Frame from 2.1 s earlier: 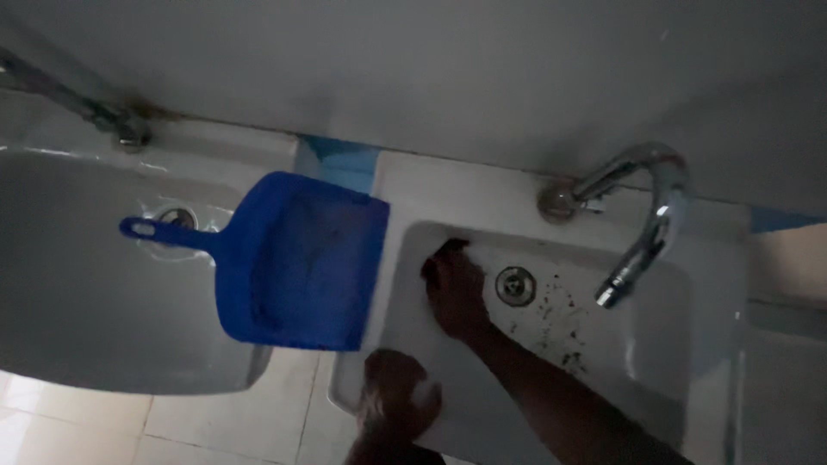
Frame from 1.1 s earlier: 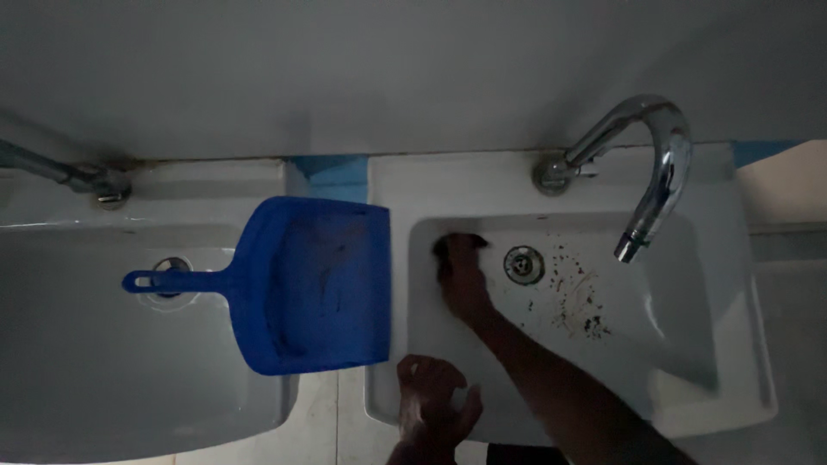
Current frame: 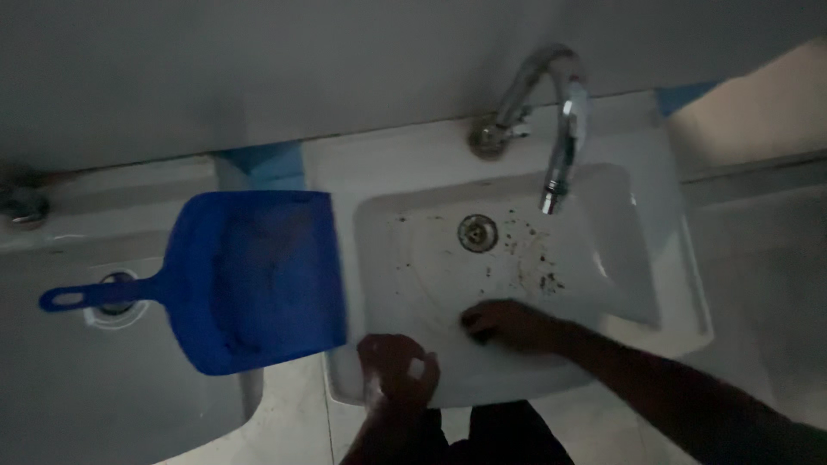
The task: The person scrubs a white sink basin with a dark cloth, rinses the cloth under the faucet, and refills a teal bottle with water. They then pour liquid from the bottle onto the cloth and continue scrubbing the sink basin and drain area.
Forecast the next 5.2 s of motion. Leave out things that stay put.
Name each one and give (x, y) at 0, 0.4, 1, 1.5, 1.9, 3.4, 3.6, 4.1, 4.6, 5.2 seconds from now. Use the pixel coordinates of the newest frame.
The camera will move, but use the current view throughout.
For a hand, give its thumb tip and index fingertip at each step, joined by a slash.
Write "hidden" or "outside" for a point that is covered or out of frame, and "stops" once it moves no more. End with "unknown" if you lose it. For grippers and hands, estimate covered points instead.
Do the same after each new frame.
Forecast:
dark cloth: (477, 327) (480, 279) (515, 205) (445, 340) (485, 307) (419, 296) (408, 284) (326, 245) (257, 231) (269, 223)
left hand: (431, 359)/(420, 360) (432, 357)/(422, 358) (435, 356)/(426, 356) (432, 363)/(424, 362) (431, 364)/(425, 366) (396, 293)/(403, 273) (367, 287)/(389, 280) (285, 282)/(273, 245) (243, 255)/(239, 243) (276, 259)/(241, 228)
right hand: (493, 334)/(468, 331) (480, 300)/(476, 292) (513, 220)/(514, 190) (457, 350)/(437, 343) (496, 332)/(482, 319) (437, 270)/(420, 251) (430, 256)/(404, 258) (315, 248)/(320, 215) (268, 238)/(245, 233) (267, 225)/(243, 199)

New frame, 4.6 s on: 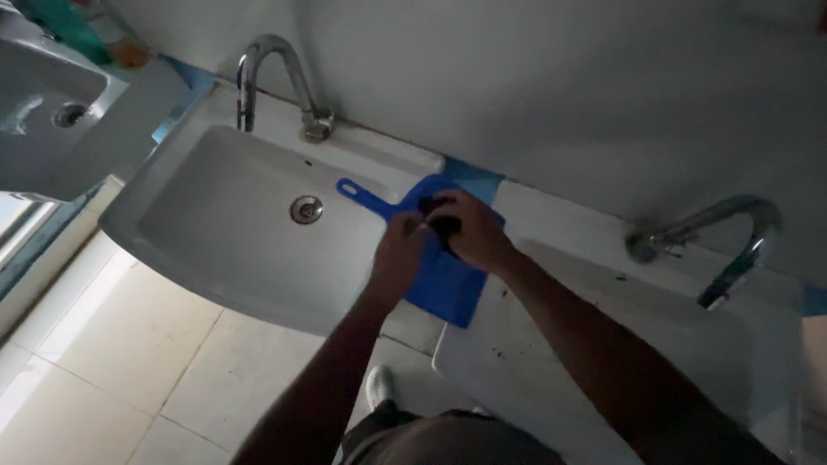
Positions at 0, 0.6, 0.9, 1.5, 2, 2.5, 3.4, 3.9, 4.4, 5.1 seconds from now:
dark cloth: (439, 220) (456, 219) (457, 215) (461, 210) (474, 216) (398, 231) (271, 235) (263, 210) (301, 234) (291, 239)
chrome gooseneck faucet: (274, 65) (274, 65) (274, 65) (274, 65) (274, 65) (274, 65) (274, 65) (300, 112) (288, 106) (288, 106)
left hand: (420, 231)/(413, 222) (448, 244)/(430, 213) (429, 238)/(435, 244) (450, 246)/(439, 222) (444, 258)/(442, 236) (350, 229)/(362, 222) (244, 230)/(258, 218) (265, 197)/(276, 193) (302, 227)/(307, 225) (273, 206)/(290, 214)
right hand: (443, 229)/(431, 217) (455, 219)/(449, 195) (458, 212)/(454, 187) (459, 208)/(462, 185) (491, 202)/(497, 190) (418, 213)/(413, 199) (289, 207)/(295, 201) (319, 142)/(350, 126) (297, 219)/(311, 215) (318, 225)/(308, 235)

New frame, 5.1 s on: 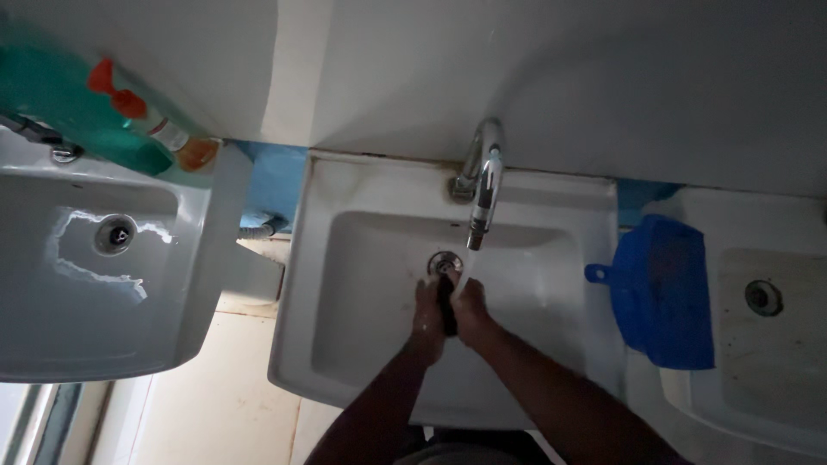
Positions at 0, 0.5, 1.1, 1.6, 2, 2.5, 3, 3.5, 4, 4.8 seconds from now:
dark cloth: (447, 305) (452, 306) (439, 313) (459, 321) (459, 324) (440, 319) (441, 308) (465, 332) (467, 312) (431, 330)
left hand: (429, 281)/(436, 277) (455, 284)/(456, 282) (432, 286)/(425, 263) (454, 301)/(463, 290) (460, 295)/(455, 296) (423, 275)/(430, 283) (426, 284)/(459, 294) (473, 315)/(464, 317) (443, 281)/(469, 294) (437, 309)/(432, 314)
right hand: (464, 277)/(446, 287) (458, 291)/(457, 273) (446, 281)/(437, 295) (466, 291)/(462, 282) (474, 290)/(450, 293) (441, 286)/(438, 295) (446, 276)/(442, 278) (480, 287)/(472, 284) (478, 243)/(499, 220) (457, 294)/(448, 295)

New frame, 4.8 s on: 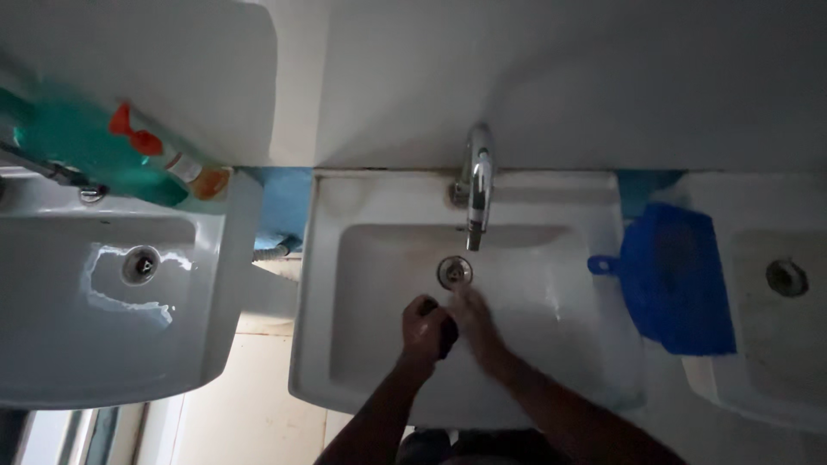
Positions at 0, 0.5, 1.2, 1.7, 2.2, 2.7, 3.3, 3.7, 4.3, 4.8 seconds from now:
dark cloth: (442, 329) (474, 334) (495, 353) (510, 367) (802, 443) outside outside outside outside outside
left hand: (446, 308)/(442, 314) (478, 313)/(469, 282) (479, 332)/(473, 310) (479, 309)/(481, 304) (787, 407)/(809, 405) outside outside outside outside outside
right hand: (465, 292)/(458, 294) (497, 302)/(447, 296) (480, 310)/(456, 318) (515, 346)/(506, 334) outside/(825, 408) outside outside outside outside outside

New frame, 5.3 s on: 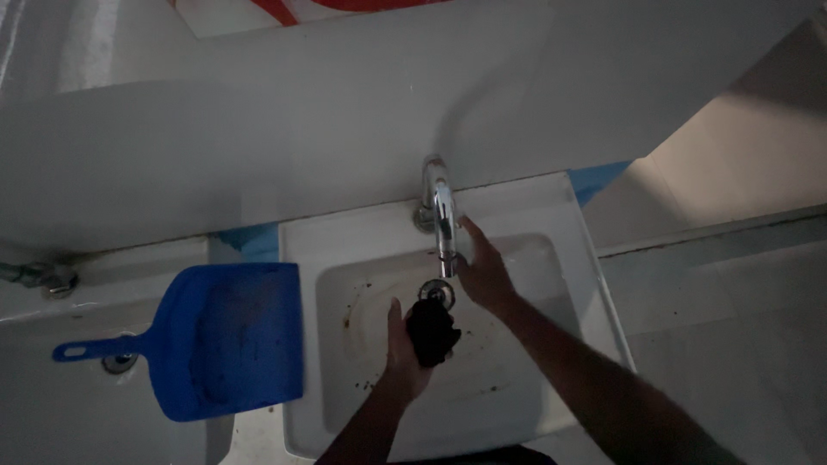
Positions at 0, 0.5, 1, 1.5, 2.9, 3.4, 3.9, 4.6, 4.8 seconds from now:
dark cloth: (432, 332) (424, 336) (426, 340) (424, 341) (448, 317) (474, 275) (479, 238) (481, 279) (479, 250)
left hand: (391, 300)/(438, 303) (385, 305)/(429, 311) (389, 305)/(434, 315) (389, 312)/(429, 319) (430, 298)/(431, 294) (461, 222)/(421, 147) (456, 216)/(436, 148) (341, 254)/(412, 219) (340, 250)/(415, 212)
right hand: (453, 257)/(465, 220) (518, 243)/(439, 242) (517, 235)/(434, 230) (514, 230)/(441, 224) (437, 296)/(431, 289) (465, 271)/(480, 213) (454, 228)/(464, 188) (469, 250)/(475, 216) (473, 236)/(477, 225)

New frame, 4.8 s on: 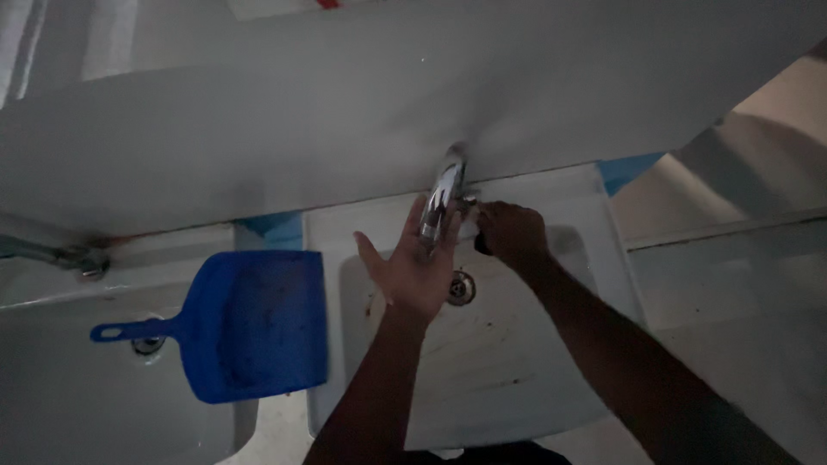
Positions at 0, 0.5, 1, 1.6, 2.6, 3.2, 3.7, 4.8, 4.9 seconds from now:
dark cloth: (487, 240) (473, 215) (457, 290) (401, 377) outside outside outside outside outside
left hand: (351, 234)/(425, 198) (350, 231)/(424, 198) (352, 262)/(405, 241) (347, 358)/(381, 342) outside outside outside outside outside
right hand: (482, 226)/(486, 214) (478, 184)/(476, 181) (464, 246)/(465, 239) (405, 325)/(399, 327) outside outside outside outside outside

